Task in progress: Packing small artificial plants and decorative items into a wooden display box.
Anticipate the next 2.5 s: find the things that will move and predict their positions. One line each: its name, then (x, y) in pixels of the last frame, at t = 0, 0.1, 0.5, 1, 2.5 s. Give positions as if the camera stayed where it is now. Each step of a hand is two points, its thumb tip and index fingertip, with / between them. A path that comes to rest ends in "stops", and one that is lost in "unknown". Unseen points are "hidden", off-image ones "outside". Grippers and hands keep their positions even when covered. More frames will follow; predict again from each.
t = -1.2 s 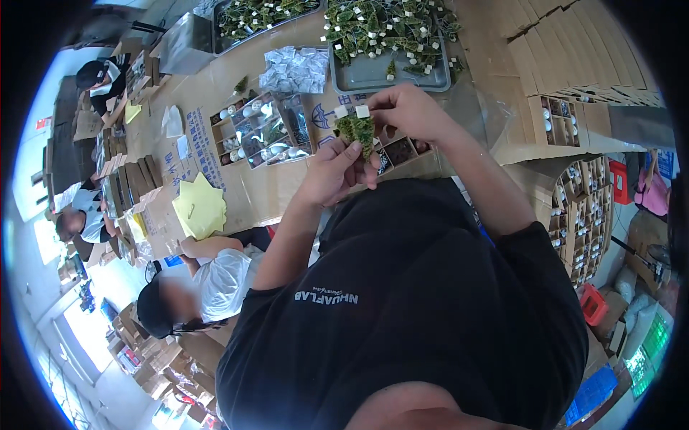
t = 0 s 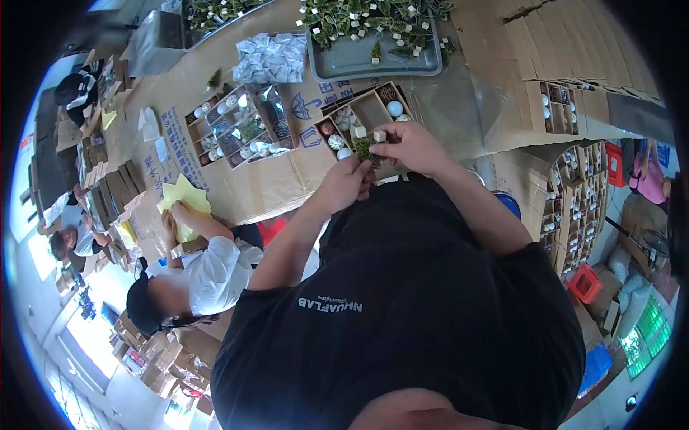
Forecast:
bunch of miniature green trees with white block bases: (367, 146) (375, 149) (371, 112) (370, 104) (381, 80)
left hand: (372, 163)/(378, 169) (376, 167)/(379, 172) (356, 113)/(352, 120) (358, 113)/(362, 118) (394, 76)/(377, 58)
right hand: (372, 150)/(370, 141) (378, 154)/(377, 140) (376, 112)/(373, 109) (375, 103)/(372, 100) (384, 66)/(385, 67)

